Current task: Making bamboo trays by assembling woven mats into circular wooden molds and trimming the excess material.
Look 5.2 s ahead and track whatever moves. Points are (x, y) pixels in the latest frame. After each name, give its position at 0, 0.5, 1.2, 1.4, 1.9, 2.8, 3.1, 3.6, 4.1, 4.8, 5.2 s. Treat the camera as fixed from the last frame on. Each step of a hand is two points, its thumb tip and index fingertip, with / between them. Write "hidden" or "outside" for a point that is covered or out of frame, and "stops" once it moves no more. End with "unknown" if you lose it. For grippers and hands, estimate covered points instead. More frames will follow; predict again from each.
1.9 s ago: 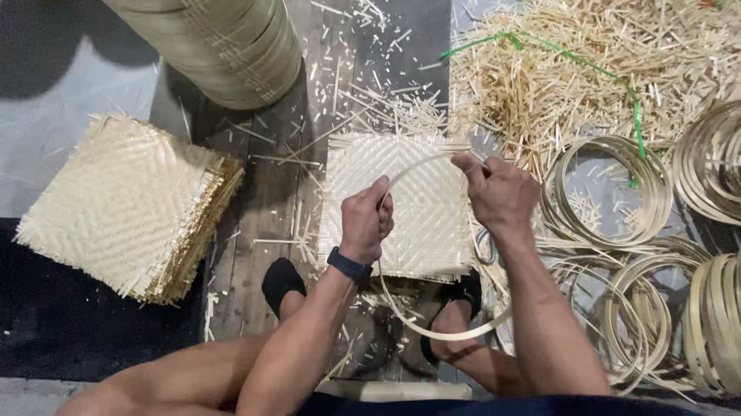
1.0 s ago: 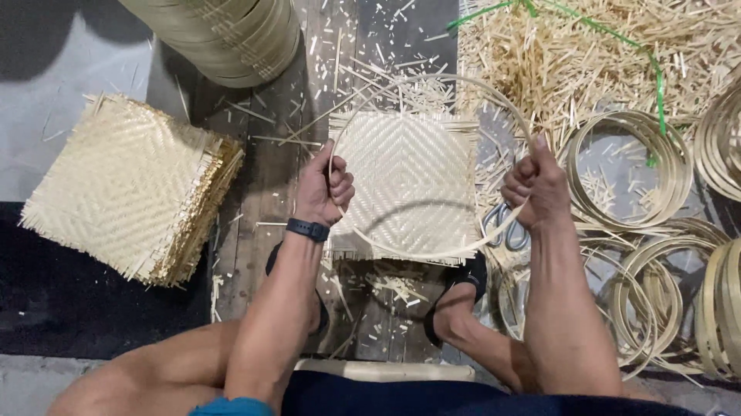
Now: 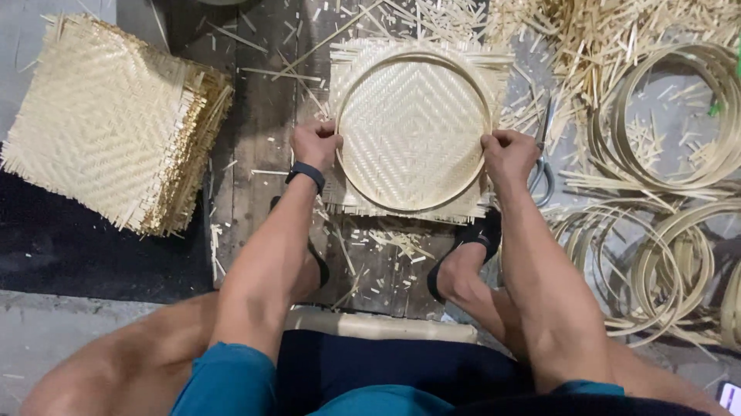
thin bamboo hoop: (412, 131) (418, 130) (429, 133) (433, 133) (416, 161) (405, 166) (409, 163) (416, 136) (420, 129) (407, 171) (405, 163)
woven bamboo mat: (415, 131) (415, 131) (429, 130) (434, 128) (417, 153) (408, 161) (411, 160) (416, 132) (418, 133) (407, 171) (405, 163)
metal scissors: (541, 162) (541, 162) (541, 162) (541, 162) (541, 162) (541, 162) (541, 162) (541, 162) (541, 162) (512, 176) (502, 196)
left hand: (340, 140)/(335, 126) (344, 139)/(339, 130) (425, 73)/(423, 41) (430, 43)/(428, 53) (415, 76)/(406, 83) (375, 75)/(361, 60) (365, 79)/(353, 94) (332, 95)/(328, 106) (291, 105)/(309, 105) (435, 128)/(367, 128) (454, 171)/(425, 127)
right hand: (486, 136)/(493, 135) (489, 137)/(496, 137) (375, 207)/(392, 155) (383, 207)/(392, 161) (451, 80)/(448, 89) (478, 97)/(473, 122) (484, 99)/(482, 121) (573, 160)/(573, 170) (554, 149)/(510, 141) (493, 210)/(521, 200) (499, 211)/(512, 204)

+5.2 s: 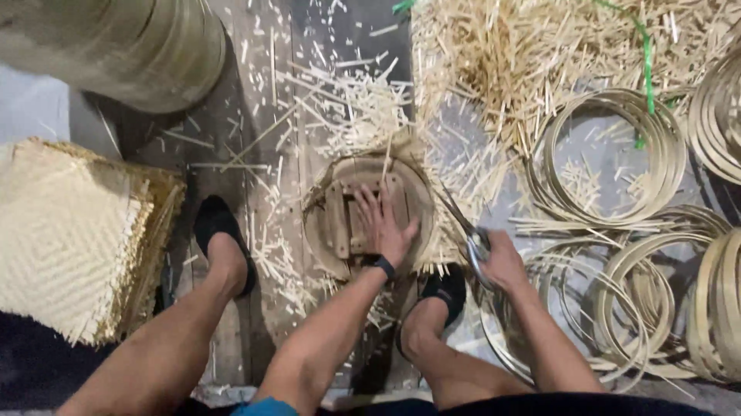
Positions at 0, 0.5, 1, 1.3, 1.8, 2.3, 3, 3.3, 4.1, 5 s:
thin bamboo hoop: (369, 217) (371, 220) (376, 216) (380, 228) (375, 225) (374, 223) (377, 226) (378, 234) (370, 221) (364, 223)
woven bamboo mat: (369, 217) (371, 220) (376, 216) (381, 228) (375, 225) (374, 223) (377, 226) (378, 234) (370, 221) (364, 223)
round wooden mold: (369, 217) (371, 220) (376, 216) (381, 225) (373, 222) (374, 223) (377, 226) (378, 234) (370, 221) (364, 223)
metal scissors: (470, 235) (453, 210) (452, 198) (451, 200) (463, 214) (457, 212) (448, 207) (443, 203) (455, 212) (442, 204)
left hand: (417, 218)/(380, 183) (414, 230)/(387, 186) (408, 250)/(402, 196) (403, 261)/(413, 209) (390, 270)/(412, 227) (418, 252)/(389, 208) (395, 277)/(396, 230) (384, 273)/(397, 236) (400, 259)/(387, 201) (411, 236)/(369, 205)
right hand: (472, 249)/(485, 240) (451, 220)/(475, 213) (460, 217)/(478, 209) (456, 216)/(481, 203) (470, 226)/(479, 208) (472, 216)/(474, 207) (459, 231)/(471, 217) (454, 222)/(469, 217) (451, 220)/(471, 216) (444, 220)/(468, 200)

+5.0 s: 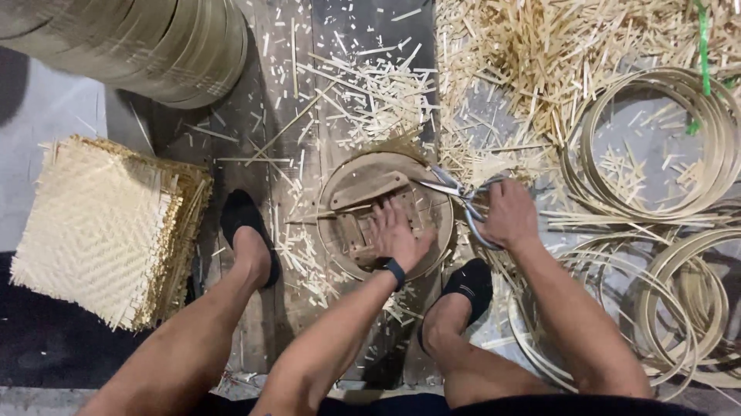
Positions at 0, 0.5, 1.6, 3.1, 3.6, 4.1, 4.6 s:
thin bamboo hoop: (384, 216) (393, 222) (399, 228) (406, 205) (403, 201) (430, 166) (329, 105)
woven bamboo mat: (384, 216) (393, 222) (399, 228) (406, 205) (403, 201) (430, 164) (329, 105)
round wooden mold: (384, 216) (393, 222) (399, 228) (405, 204) (402, 200) (438, 189) (434, 185)
metal scissors: (465, 196) (465, 201) (521, 190) (517, 185) stops
left hand: (433, 231)/(390, 198) (423, 259)/(405, 207) (420, 229)/(412, 218) (342, 198)/(337, 202) (370, 256)/(363, 255) (396, 219)/(381, 176) (216, 67)/(236, 93)
right hand: (469, 213)/(495, 192) (465, 204)/(493, 189) (508, 207)/(560, 196) (464, 229)/(467, 225) (457, 238)/(466, 234) (483, 176)/(436, 154) (475, 197)/(445, 185)

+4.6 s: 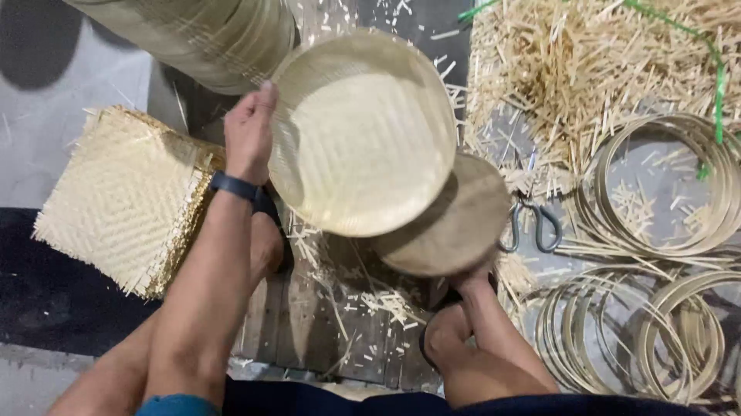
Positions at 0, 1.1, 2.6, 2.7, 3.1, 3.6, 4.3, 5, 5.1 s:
thin bamboo hoop: (361, 133) outside hidden hidden hidden hidden hidden hidden hidden
woven bamboo mat: (361, 133) outside hidden hidden hidden hidden hidden hidden hidden
round wooden mold: (445, 217) (439, 239) hidden (473, 202) (461, 193) hidden hidden hidden hidden
woven bamboo mat: (118, 199) (118, 199) (118, 199) (118, 199) (100, 223) (348, 221) (412, 214) (408, 211) (411, 216)
left hand: (268, 87)/(278, 111) (292, 115)/(307, 98) (272, 177)/(280, 161) (237, 202)/(209, 170) (190, 229)/(180, 236) (371, 283)/(374, 273) (361, 215)/(345, 221) (365, 220)/(349, 219) (359, 219)/(340, 220)
right hand: (483, 233)/(454, 218) (503, 283)/(479, 282) unknown

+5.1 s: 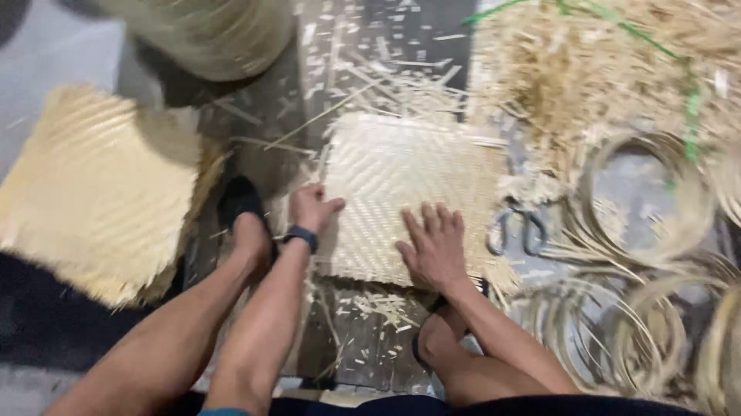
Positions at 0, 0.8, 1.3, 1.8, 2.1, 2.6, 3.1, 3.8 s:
thin bamboo hoop: hidden (659, 206) (706, 228) (712, 211) (709, 125) (486, 220) (463, 284) (445, 184)
bundle of bamboo hoops: (643, 199) (658, 207) (660, 230) (632, 212) stops
left hand: (341, 201)/(321, 200) (331, 202)/(296, 171) (320, 189)/(276, 162) (311, 178)/(270, 155) (383, 159)/(357, 113) (386, 129)/(400, 162) (410, 184)/(398, 219) (338, 151)/(347, 176)
right hand: (399, 242)/(407, 209) (654, 252)/(656, 246) (694, 276)/(688, 263) (674, 285)/(669, 265) (732, 270)/(712, 247) (629, 181)/(639, 144) (434, 190)/(484, 203) (576, 180)/(541, 177)

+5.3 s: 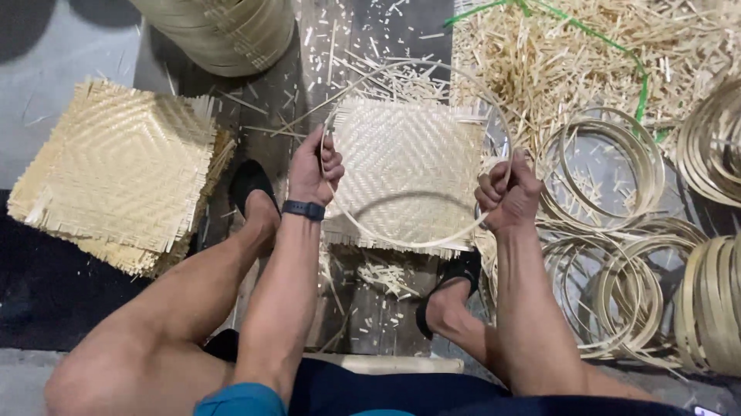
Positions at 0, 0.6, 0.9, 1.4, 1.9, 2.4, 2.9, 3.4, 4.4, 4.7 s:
woven bamboo mat: (403, 173) (403, 173) (403, 173) (403, 173) (403, 173) (405, 194) (397, 204) (398, 187) (404, 160) (406, 187)
thin bamboo hoop: (417, 154) (398, 171) (396, 173) (399, 163) (402, 183) (404, 214) (395, 216) (396, 194) (399, 165) (401, 193)
left hand: (317, 125)/(324, 141) (331, 170)/(326, 160) (329, 168)/(325, 164) (332, 170)/(329, 160) (345, 155)/(335, 150) (403, 134)/(403, 137) (388, 141)/(381, 145) (359, 144)/(352, 145) (298, 154)/(314, 159) (350, 170)/(346, 170)
right hand: (524, 148)/(503, 171) (464, 169)/(469, 162) (459, 173)/(464, 168) (459, 168)/(464, 166) (439, 190)/(456, 170) (390, 215)/(391, 198) (441, 154)/(442, 162) (451, 149)/(451, 162) (494, 167)/(466, 168) (463, 184)/(458, 185)

